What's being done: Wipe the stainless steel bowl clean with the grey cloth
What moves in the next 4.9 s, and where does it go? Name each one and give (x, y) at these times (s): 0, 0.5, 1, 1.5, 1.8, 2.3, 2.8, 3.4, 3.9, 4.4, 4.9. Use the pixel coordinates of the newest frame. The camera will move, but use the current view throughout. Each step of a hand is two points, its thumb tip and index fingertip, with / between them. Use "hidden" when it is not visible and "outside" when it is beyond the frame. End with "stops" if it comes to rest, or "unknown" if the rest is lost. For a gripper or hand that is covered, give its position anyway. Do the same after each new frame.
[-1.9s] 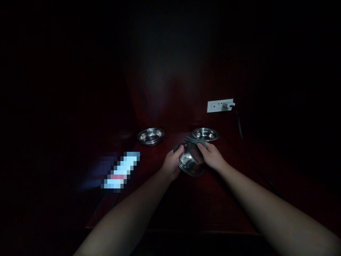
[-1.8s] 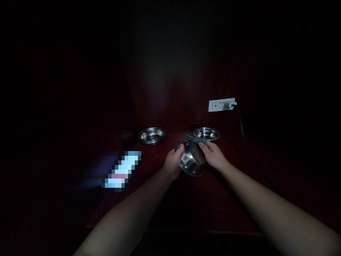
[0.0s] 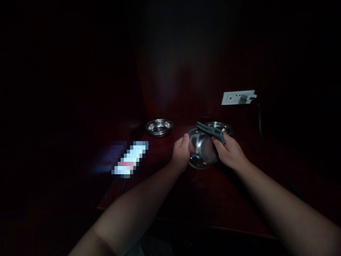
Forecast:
stainless steel bowl: (201, 148) (200, 146) (193, 139) (203, 150) (205, 154) (202, 149) (204, 148) (202, 150) (197, 143) (189, 136) (192, 138)
grey cloth: (212, 131) (213, 128) (213, 131) (215, 130) (214, 134) (213, 130) (216, 128) (212, 131) (212, 129) (209, 132) (204, 135)
left hand: (188, 132)/(194, 139) (183, 133)/(191, 139) (174, 133)/(183, 131) (189, 139)/(200, 139) (192, 138)/(200, 141) (187, 133)/(193, 139) (189, 143)/(196, 139) (189, 134)/(194, 139) (179, 132)/(185, 137) (172, 133)/(179, 130) (181, 130)/(191, 127)
right hand: (212, 137)/(206, 130) (214, 136)/(210, 137) (214, 135)/(207, 134) (213, 138)/(210, 136) (213, 141)/(207, 134) (214, 136)/(207, 132) (217, 134)/(211, 133) (213, 137)/(206, 131) (212, 137)/(206, 138) (207, 143)/(201, 132) (207, 145)/(202, 128)

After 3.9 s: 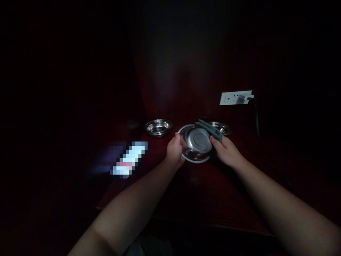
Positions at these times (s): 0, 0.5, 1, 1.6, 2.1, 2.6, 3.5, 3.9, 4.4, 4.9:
stainless steel bowl: (196, 143) (188, 136) (190, 138) (201, 146) (204, 146) (200, 149) (183, 137) (187, 132) (192, 138) (195, 140)
grey cloth: (210, 129) (207, 132) (203, 134) (211, 131) (210, 131) (198, 137) (203, 140) (229, 151) stops
left hand: (177, 133)/(184, 137) (170, 133)/(177, 130) (180, 130)/(189, 127) (190, 136)/(197, 136) (194, 137)/(202, 140) (193, 137)/(199, 136) (173, 130)/(179, 129) (186, 134)/(187, 134) (195, 149)/(198, 148) (196, 150)/(198, 150)
right hand: (210, 137)/(204, 138) (205, 143)/(200, 132) (205, 145)/(199, 128) (211, 137)/(205, 125) (210, 138)/(207, 127) (203, 147)/(197, 131) (207, 150)/(200, 148) (221, 133)/(219, 129) (221, 138)/(219, 133) (223, 134)/(222, 131)

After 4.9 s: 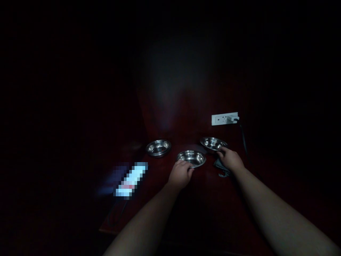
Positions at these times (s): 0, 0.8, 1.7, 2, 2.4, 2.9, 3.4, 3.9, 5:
stainless steel bowl: (191, 159) (205, 150) (210, 152) hidden hidden hidden hidden hidden hidden
grey cloth: (221, 166) (221, 166) (221, 166) (221, 166) (221, 166) (209, 173) (205, 172) (202, 170) hidden
stainless steel bowl with sticker: (158, 147) (158, 147) (158, 147) (158, 147) (158, 147) (158, 146) (159, 147) (159, 148) (191, 141)
left hand: (193, 169)/(195, 169) (208, 158)/(212, 158) (205, 156)/(204, 151) (205, 155)/(204, 152) (205, 158)/(203, 150) (168, 156)/(168, 149) unknown
right hand: (218, 152)/(218, 150) (217, 151)/(215, 149) (215, 154)/(215, 150) (215, 157)/(217, 149) (218, 156)/(221, 150) (203, 164)/(199, 156) (206, 167)/(200, 157) (204, 161)/(203, 161) unknown

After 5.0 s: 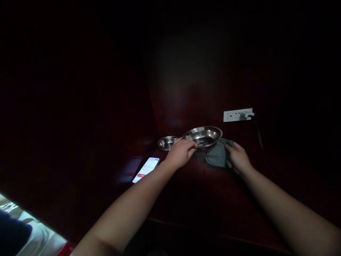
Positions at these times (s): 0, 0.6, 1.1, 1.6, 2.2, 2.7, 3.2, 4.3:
grey cloth: hidden hidden (225, 166) (227, 170) (223, 147) (206, 156) (205, 169) (207, 168)
stainless steel bowl with sticker: (202, 137) (216, 157) (214, 148) (206, 156) (213, 162) (218, 162) (214, 160) (206, 155)
left hand: (195, 150)/(197, 149) (200, 173)/(206, 172) (198, 155)/(193, 142) unknown

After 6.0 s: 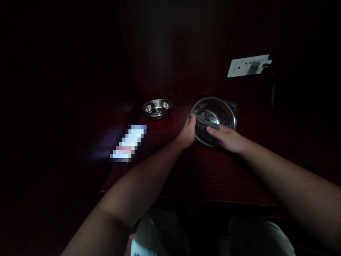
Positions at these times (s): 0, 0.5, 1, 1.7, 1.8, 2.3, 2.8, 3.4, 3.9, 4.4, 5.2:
right hand: (204, 127)/(194, 125) (202, 137)/(192, 135) (206, 146)/(198, 137) (206, 140)/(199, 134) (206, 140)/(199, 134) (206, 139)/(199, 134) (208, 137)/(200, 135) (211, 138)/(201, 136) stops

